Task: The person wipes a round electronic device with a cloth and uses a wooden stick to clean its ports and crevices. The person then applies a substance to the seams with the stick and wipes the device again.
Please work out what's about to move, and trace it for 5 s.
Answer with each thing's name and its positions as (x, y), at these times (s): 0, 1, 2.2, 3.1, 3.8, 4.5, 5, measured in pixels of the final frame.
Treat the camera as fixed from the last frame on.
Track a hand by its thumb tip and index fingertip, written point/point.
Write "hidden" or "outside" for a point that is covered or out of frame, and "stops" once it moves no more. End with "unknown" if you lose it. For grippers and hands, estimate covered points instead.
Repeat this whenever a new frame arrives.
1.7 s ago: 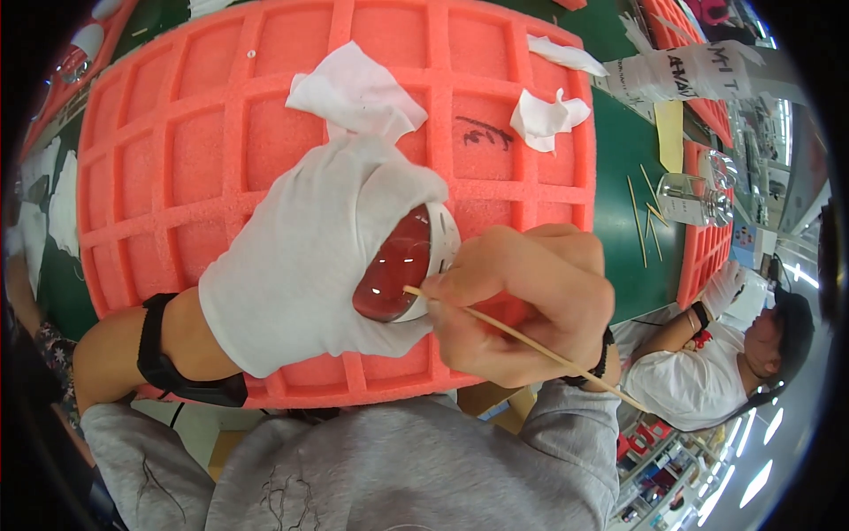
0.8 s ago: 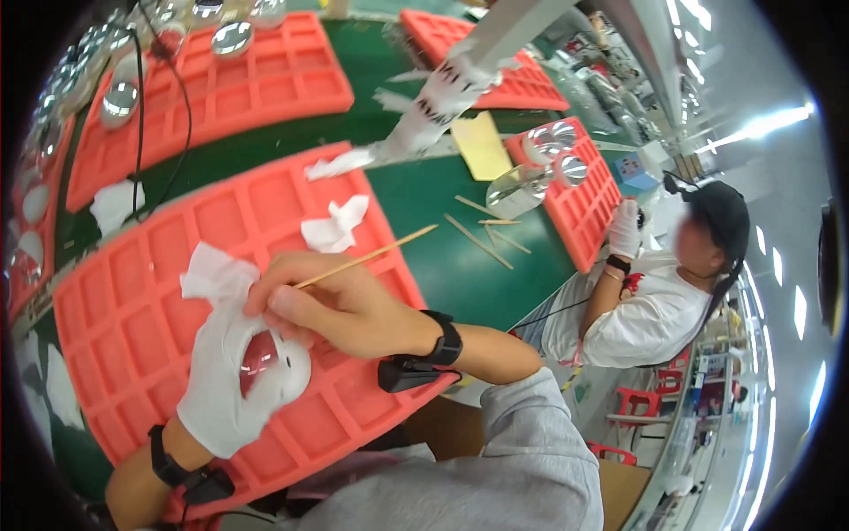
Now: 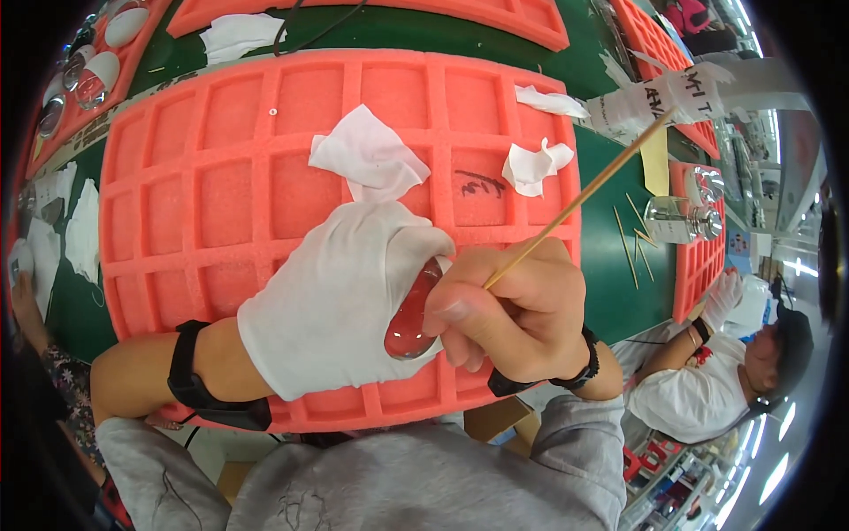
round white device with red dome: (414, 312) (406, 298) (415, 289) (413, 283) (409, 279) (411, 276) (417, 326)
thin wooden stick: (557, 222) (555, 229) (558, 295) (563, 209) (580, 221) (599, 235) (616, 177)
left hand: (423, 330)/(439, 265) (409, 336)/(426, 259) (420, 320)/(434, 245) (429, 320)/(427, 253) (432, 318)/(426, 250) (434, 326)/(436, 239) (416, 305)/(430, 275)
right hand: (445, 286)/(437, 321) (427, 277)/(424, 308) (420, 311)/(419, 321) (440, 275)/(431, 309) (433, 268)/(430, 294) (428, 283)/(425, 298) (524, 200)/(483, 235)

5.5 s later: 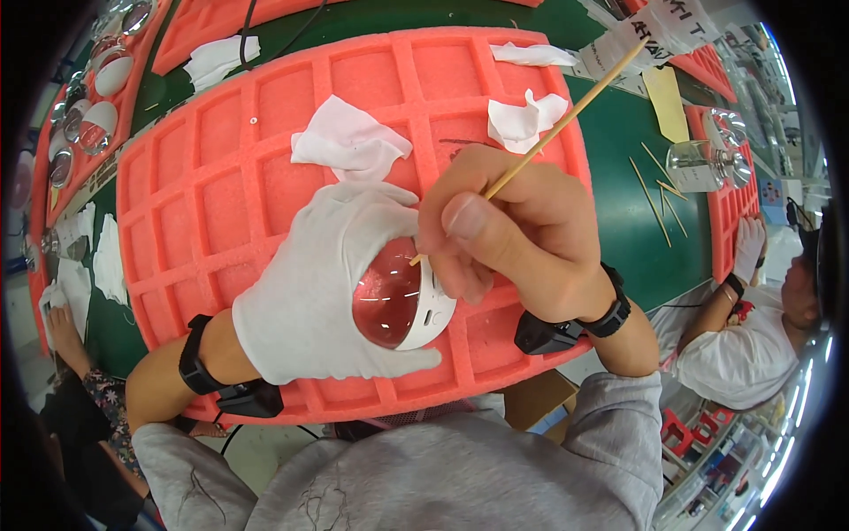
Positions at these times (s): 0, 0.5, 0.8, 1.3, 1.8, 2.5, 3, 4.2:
thin wooden stick: (533, 151) (542, 176) (517, 150) (564, 217) (416, 337) (408, 330) (413, 330) (406, 317)
left hand: (427, 312)/(427, 249) (414, 336)/(433, 265) (442, 326)/(435, 285) (419, 326)/(444, 246) (434, 342)/(444, 256) (432, 330)/(456, 257) (426, 330)/(457, 256) (428, 324)/(453, 255)
right hand: (463, 196)/(431, 243) (435, 282)/(434, 305) (433, 231)/(432, 277) (532, 275)/(490, 258) (467, 405)/(443, 348) (475, 406)/(440, 341) (475, 402)/(444, 338) (472, 407)/(436, 336)

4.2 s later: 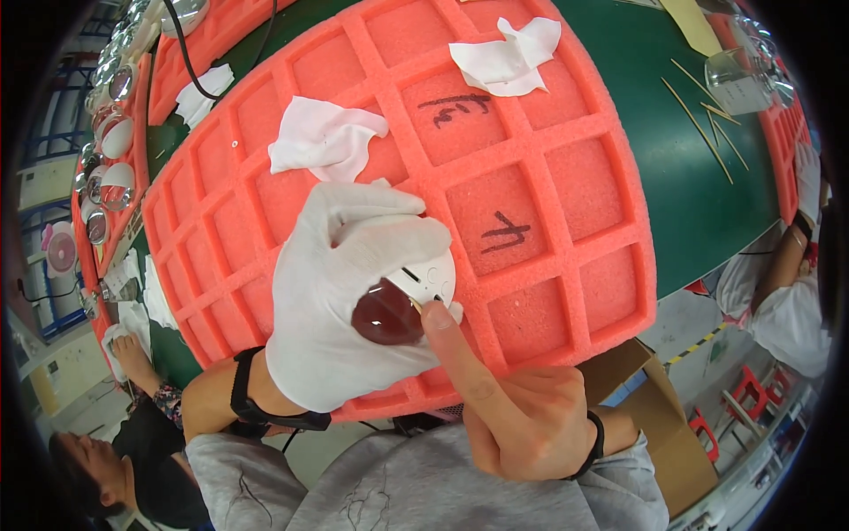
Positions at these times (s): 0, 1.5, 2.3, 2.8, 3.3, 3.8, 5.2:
thin wooden stick: (418, 308) (483, 283) (465, 288) (481, 334) (456, 314) (411, 294) (488, 282)
left hand: (442, 313)/(439, 236) (411, 271)/(412, 242) (416, 336)/(409, 243) (438, 322)/(429, 223) (440, 306)/(427, 214) (437, 314)/(425, 223) (439, 311)/(430, 222)
right hand: (506, 400)/(447, 328) (495, 314)/(491, 234) (483, 309)/(469, 250) (502, 340)/(482, 303) (494, 337)/(466, 316) (475, 330)/(442, 315) (467, 291)/(479, 255)

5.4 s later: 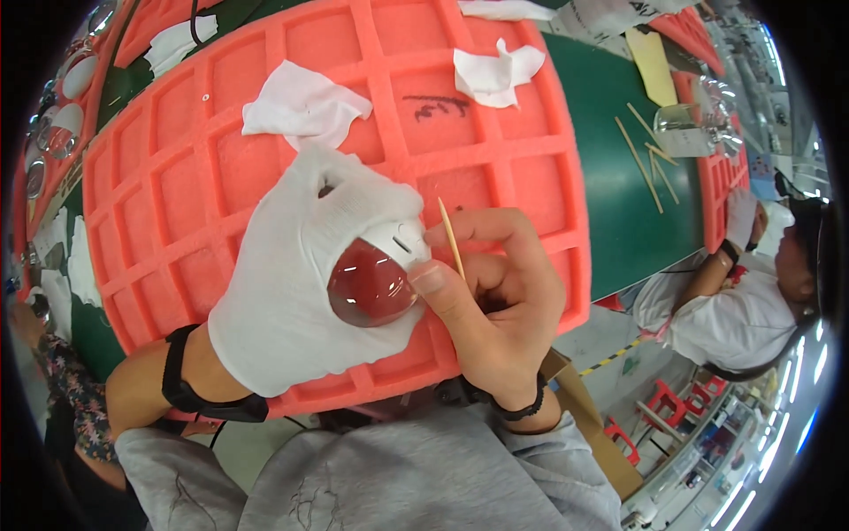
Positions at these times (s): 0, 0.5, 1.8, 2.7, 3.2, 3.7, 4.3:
round white device with red dome: (378, 272) (374, 272) (408, 268) (401, 273) (382, 283) (371, 276) (370, 275)
thin wooden stick: (454, 247) (440, 303) (473, 250) (453, 286) (425, 317) (406, 302) (409, 303)
left hand: (394, 296)/(409, 208) (391, 302)/(412, 229) (399, 295)/(408, 215) (397, 301)/(411, 219) (394, 320)/(425, 238) (391, 318)/(410, 235) (400, 317)/(415, 235)
right hand: (423, 265)/(436, 240) (425, 282)/(444, 256) (484, 269)/(460, 285) (452, 302)/(451, 312) (434, 322)/(444, 341) (423, 313)/(446, 353) (419, 310)/(439, 350)

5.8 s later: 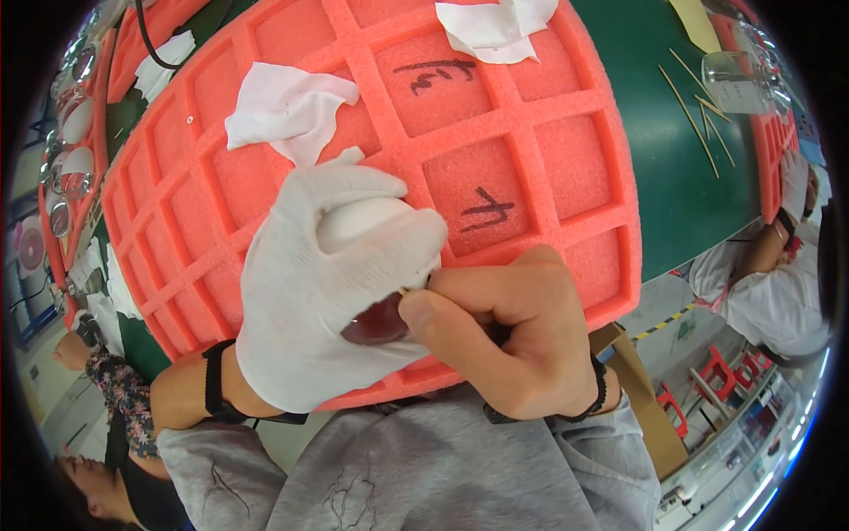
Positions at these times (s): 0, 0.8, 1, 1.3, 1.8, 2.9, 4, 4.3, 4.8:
thin wooden stick: (403, 292) (435, 305) (404, 294) (416, 302) (388, 294) (407, 282) (426, 292) (427, 303) (431, 310)
left hand: (421, 313)/(434, 229) (425, 317)/(431, 232) (421, 312)/(428, 224) (419, 317)/(434, 236) (424, 306)/(427, 229) (421, 300)/(427, 220) (418, 295)/(429, 221) (417, 299)/(426, 223) (418, 310)/(428, 237)
right hand: (432, 300)/(474, 352) (444, 306)/(481, 357) (430, 303)/(468, 352) (434, 313)/(469, 357) (429, 305)/(453, 347) (439, 298)/(472, 343) (445, 304)/(486, 346) (437, 309)/(471, 351) (429, 311)/(465, 354)

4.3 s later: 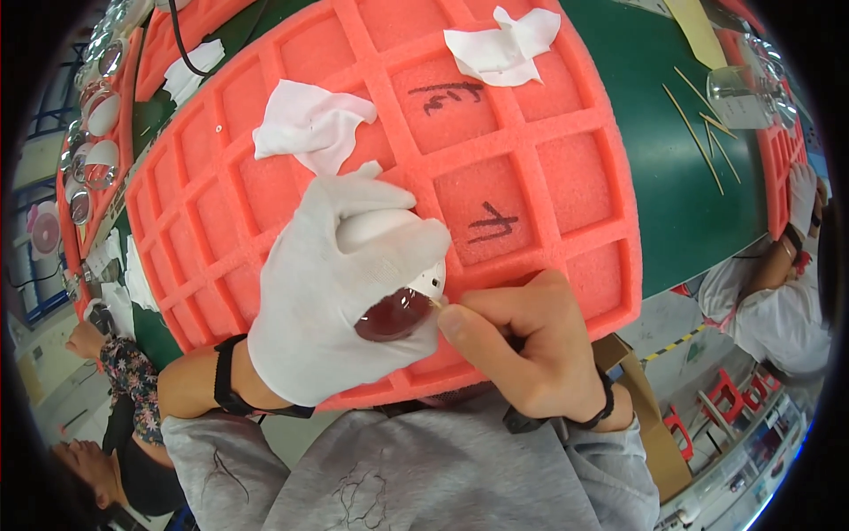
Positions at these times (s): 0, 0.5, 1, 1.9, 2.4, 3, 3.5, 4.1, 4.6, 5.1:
round white device with red dome: (394, 281) (397, 284) (393, 283) (395, 275) (387, 287) (382, 281) (376, 280) (382, 269) (397, 276) (400, 272)
thin wooden stick: (436, 304) (440, 310) (436, 309) (438, 301) (432, 285) (424, 307) (429, 311) (434, 315) (446, 294) (456, 292)
left hand: (428, 302)/(437, 230) (428, 313)/(438, 243) (431, 315)/(444, 235) (434, 304)/(455, 231) (424, 311)/(432, 234) (432, 312)/(432, 221) (425, 306)/(435, 230) (409, 313)/(417, 217) (425, 312)/(420, 212) (418, 310)/(422, 209)
right hand: (445, 310)/(476, 351) (438, 311)/(470, 354) (432, 303)/(466, 342) (436, 301)/(459, 334) (437, 295)/(475, 339) (429, 306)/(452, 339) (446, 306)/(462, 332) (455, 315)/(484, 353) (449, 304)/(478, 343) (459, 302)/(501, 346)

